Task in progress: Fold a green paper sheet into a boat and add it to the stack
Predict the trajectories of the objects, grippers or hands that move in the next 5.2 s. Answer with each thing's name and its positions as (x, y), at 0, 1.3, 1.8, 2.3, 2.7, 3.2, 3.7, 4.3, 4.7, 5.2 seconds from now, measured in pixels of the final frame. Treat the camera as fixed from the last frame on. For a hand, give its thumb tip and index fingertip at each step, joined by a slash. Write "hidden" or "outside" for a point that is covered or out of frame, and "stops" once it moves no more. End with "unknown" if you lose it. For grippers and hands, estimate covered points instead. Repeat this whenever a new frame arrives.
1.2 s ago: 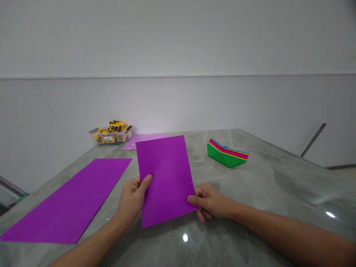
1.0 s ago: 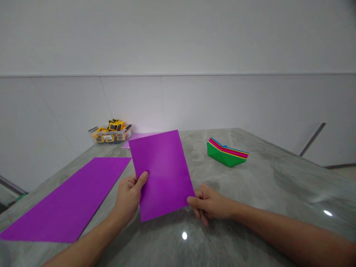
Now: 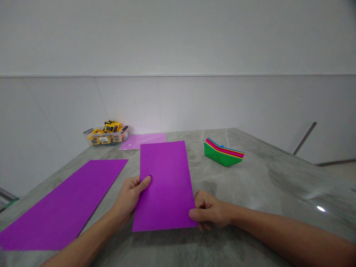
purple paper sheet: (165, 182) (167, 169) (166, 167) (167, 170) (172, 171) (171, 169) (170, 166) (173, 170) (174, 169) (175, 172)
left hand: (156, 180)/(154, 190) (176, 215)/(163, 232) (173, 219)/(155, 233) (174, 220)/(155, 233) (172, 221)/(154, 233) (172, 215)/(159, 233) (167, 213)/(152, 229) (171, 219)/(154, 237) (163, 213)/(145, 229) (170, 196)/(164, 231)
right hand: (189, 214)/(205, 232) (175, 216)/(183, 229) (178, 201)/(185, 214) (177, 221)/(183, 231) (178, 213)/(186, 224) (179, 210)/(187, 220) (181, 196)/(190, 207) (172, 217)/(179, 229) (177, 199)/(185, 210) (174, 206)/(179, 219)

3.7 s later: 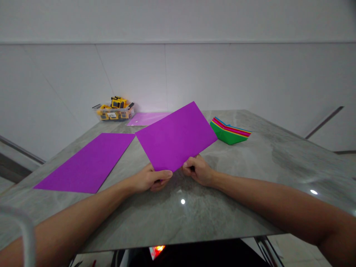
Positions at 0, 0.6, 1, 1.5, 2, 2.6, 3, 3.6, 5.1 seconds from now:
purple paper sheet: (176, 137) (179, 140) (180, 140) (180, 143) (172, 142) (154, 141) (157, 151) (143, 140) (148, 142)
left hand: (173, 173)/(159, 184) (175, 178)/(161, 189) (169, 172)/(154, 183) (175, 162)/(170, 187) (170, 162)/(161, 181) (164, 156)/(158, 178) (177, 168)/(169, 188) (160, 159)/(149, 177) (166, 173)/(165, 182)
right hand: (185, 163)/(193, 172) (177, 177)/(182, 186) (181, 165)/(188, 174) (178, 170)/(183, 180) (183, 159)/(189, 169) (183, 156)/(185, 168) (177, 175)/(180, 186) (184, 160)/(189, 170) (174, 166)/(181, 186)

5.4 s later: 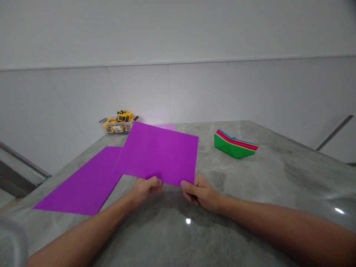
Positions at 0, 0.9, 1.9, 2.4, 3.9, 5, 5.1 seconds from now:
purple paper sheet: (159, 154) (168, 183) (167, 183) (167, 184) (166, 183) (167, 188) (167, 188)
right hand: (181, 182)/(192, 203) (192, 175)/(190, 161) (189, 183)/(191, 181) (187, 174)/(187, 172) (184, 157)/(184, 156) (189, 175)/(193, 178) (190, 178)/(193, 180)

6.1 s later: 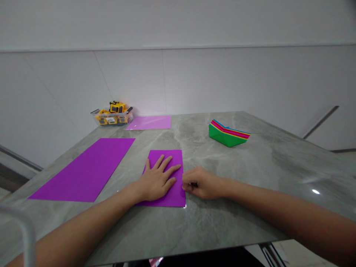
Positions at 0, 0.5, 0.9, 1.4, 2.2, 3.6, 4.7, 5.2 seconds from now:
purple paper sheet: (164, 174) (164, 174) (164, 174) (160, 173) (154, 174) (160, 177) stops
right hand: (191, 188)/(194, 192) (191, 192)/(196, 195) (193, 200)/(198, 204) (194, 202)/(198, 205) (187, 190)/(189, 192) (184, 185)/(185, 188) (181, 168)/(178, 170) (177, 160)/(176, 161)

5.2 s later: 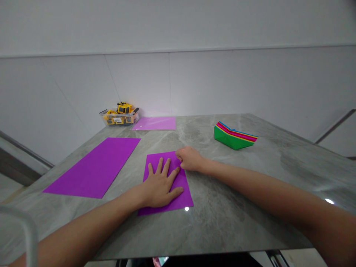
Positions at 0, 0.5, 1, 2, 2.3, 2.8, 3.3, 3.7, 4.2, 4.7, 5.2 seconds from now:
right hand: (181, 161)/(180, 162) (178, 154)/(177, 154) (184, 150)/(181, 153) (190, 158)/(190, 160) (191, 163)/(190, 164) (190, 168)/(190, 171) (189, 173)/(188, 178) (186, 170)/(185, 174) (186, 176)/(187, 179) (185, 178)/(185, 181) (187, 187)/(188, 192)

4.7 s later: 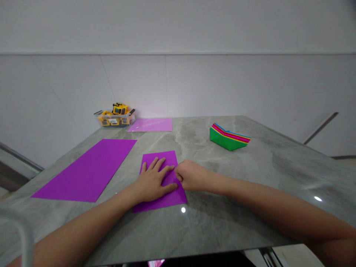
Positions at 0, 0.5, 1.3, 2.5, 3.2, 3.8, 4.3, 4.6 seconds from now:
purple paper sheet: (159, 177) (159, 177) (159, 177) (166, 183) (170, 190) stops
left hand: (178, 186)/(173, 168) (178, 186)/(174, 167) (177, 186)/(174, 167) (172, 222)/(187, 185) (166, 242)/(189, 191) (166, 242)/(189, 191) (167, 239)/(189, 187) (166, 240)/(189, 186)
right hand: (181, 179)/(181, 183) (183, 188)/(184, 193) (197, 230)/(196, 221) (187, 211)/(188, 202) (185, 224)/(188, 216) (188, 218)/(189, 209) (188, 215)/(188, 204) (189, 212)/(190, 202)

